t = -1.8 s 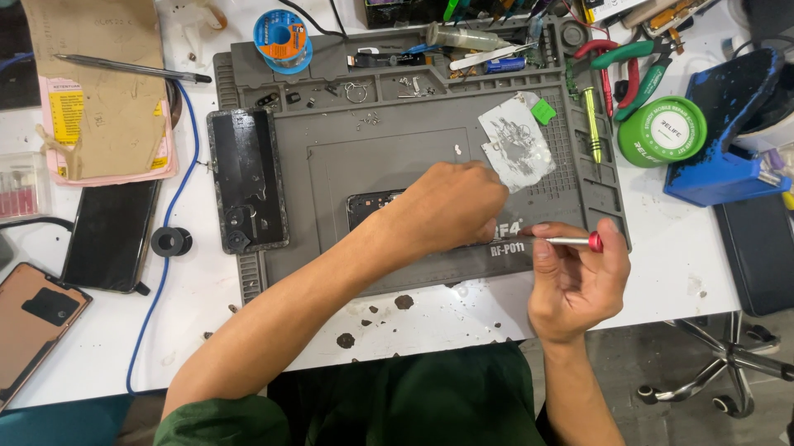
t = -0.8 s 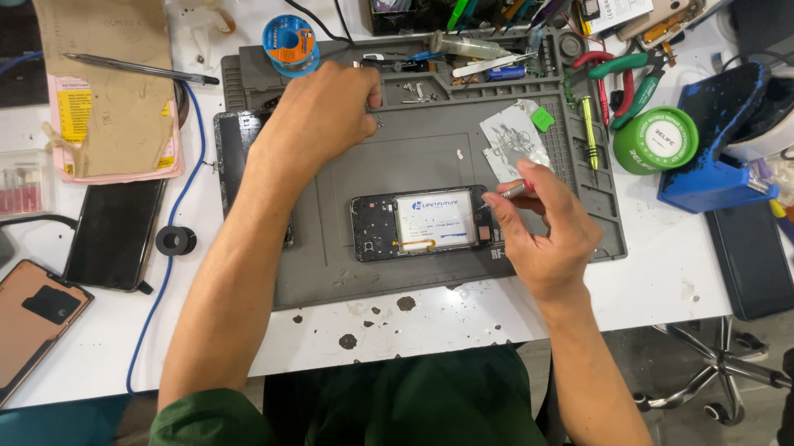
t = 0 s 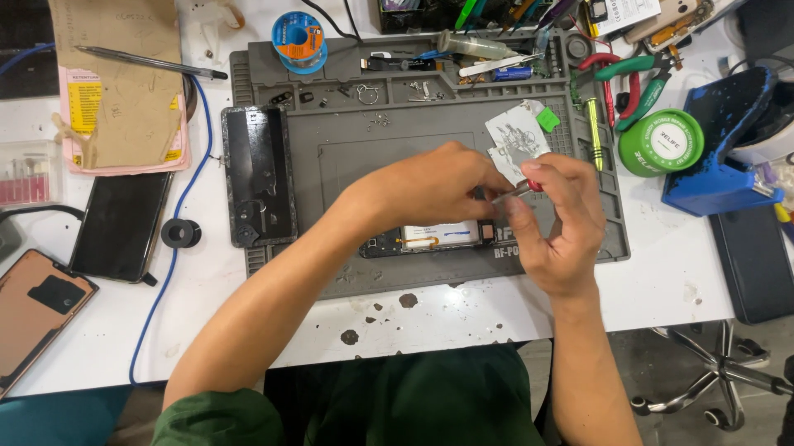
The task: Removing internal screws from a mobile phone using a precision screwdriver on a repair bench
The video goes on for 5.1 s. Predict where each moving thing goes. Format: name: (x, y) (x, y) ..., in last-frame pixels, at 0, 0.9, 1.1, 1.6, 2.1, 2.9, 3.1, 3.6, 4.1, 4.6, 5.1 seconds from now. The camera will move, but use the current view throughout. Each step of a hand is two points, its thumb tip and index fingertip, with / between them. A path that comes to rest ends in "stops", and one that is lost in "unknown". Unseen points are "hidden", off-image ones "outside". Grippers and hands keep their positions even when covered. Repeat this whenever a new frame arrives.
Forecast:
silver precision screwdriver with red cap: (514, 192) (522, 195) (520, 193) (519, 194) (516, 198) (550, 199) (531, 203) (524, 212) (527, 209) (523, 213) (528, 208)
left hand: (490, 213)/(504, 199) (510, 215)/(505, 206) (498, 205)/(501, 199) (496, 206)/(494, 200) (472, 212)/(478, 206) (472, 194)/(474, 187) (450, 151)/(444, 152) (415, 110)/(415, 117) (447, 135)/(457, 128) (489, 222)/(495, 219) (489, 219)/(501, 219)
right hand: (508, 193)/(526, 164) (522, 193)/(537, 170) (527, 194)/(534, 168) (533, 195)/(532, 168) (520, 199)/(532, 172) (542, 201)/(591, 168) (527, 202)/(561, 168) (520, 205)/(551, 187) (521, 204)/(551, 186) (506, 206)/(541, 186) (511, 199)/(549, 179)

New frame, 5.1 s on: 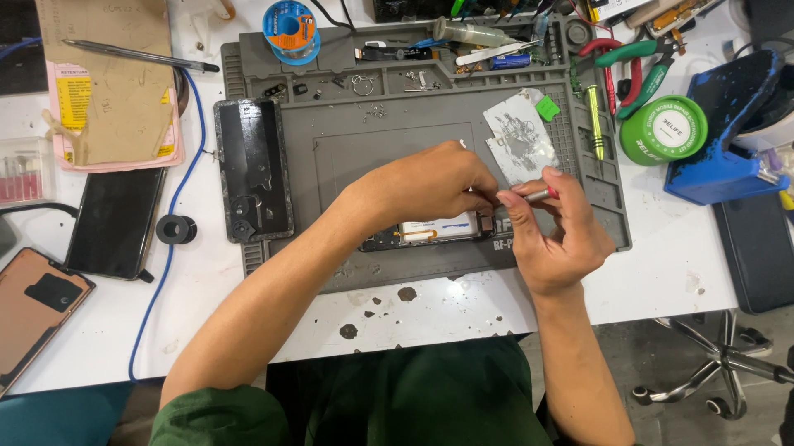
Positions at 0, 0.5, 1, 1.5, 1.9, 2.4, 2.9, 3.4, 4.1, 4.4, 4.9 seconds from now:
silver precision screwdriver with red cap: (526, 199) (531, 198) (518, 202) (506, 201) (510, 202) (517, 201) (524, 196) (526, 195) (550, 222) stops
left hand: (487, 211)/(499, 211) (494, 209)/(502, 208) (502, 221)/(506, 217) (497, 224)/(494, 208) (497, 219)/(495, 206) (503, 219)/(498, 207) (467, 196)/(480, 195) (469, 213)/(481, 205) (477, 229)/(492, 217) stops
right hand: (509, 190)/(548, 169) (518, 186)/(560, 166) (507, 196)/(534, 178) (504, 200)/(517, 183) (501, 199)/(523, 176) (513, 198)/(534, 174) (522, 196)/(560, 157) (527, 196)/(573, 154) (546, 219)/(598, 189) stops

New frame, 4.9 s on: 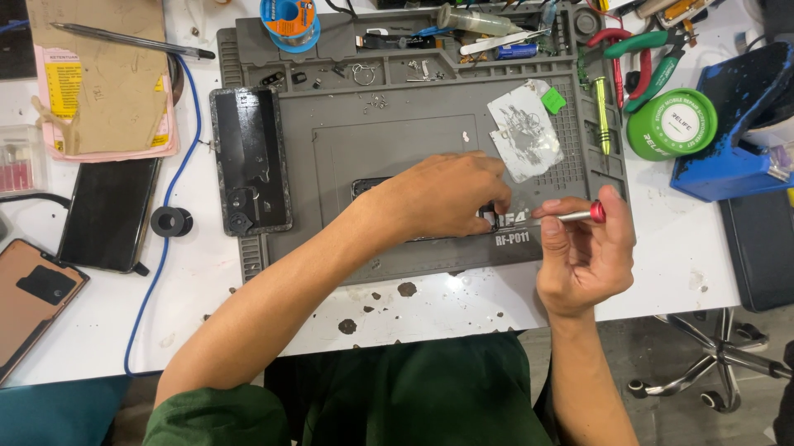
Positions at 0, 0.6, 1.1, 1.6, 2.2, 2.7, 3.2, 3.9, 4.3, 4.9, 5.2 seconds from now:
silver precision screwdriver with red cap: (556, 219) (538, 227) (537, 222) (535, 226) (535, 233) (541, 227) (540, 230) (542, 231) (541, 231) stops
left hand: (481, 227)/(496, 212) (491, 235)/(505, 223) (516, 236)/(511, 220) (503, 235)/(509, 222) (479, 223)/(491, 201) (474, 218)/(482, 190) (482, 178)/(476, 194) (470, 187)/(454, 208) (467, 194)/(453, 212) (467, 195)/(454, 211) (469, 192)/(460, 210)
right hand: (553, 215)/(603, 188) (519, 223)/(556, 207) (527, 220)/(553, 204) (536, 228)/(556, 210) (527, 232)/(560, 215) (536, 231)/(570, 210) (539, 231)/(571, 215) (533, 234)/(568, 218) (535, 236)/(570, 217) (525, 235)/(564, 212) (519, 232)/(570, 204)

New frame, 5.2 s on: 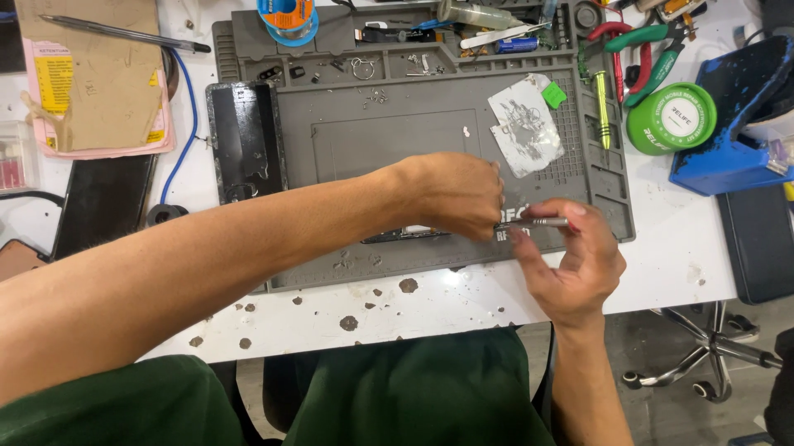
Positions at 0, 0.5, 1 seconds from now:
silver precision screwdriver with red cap: (537, 222) (552, 220) (589, 193)
left hand: (469, 186)/(460, 204) (450, 150)/(461, 160) (446, 245)/(459, 155)
right hand: (521, 225)/(572, 196) (538, 223)/(599, 191) (569, 199)/(659, 160)

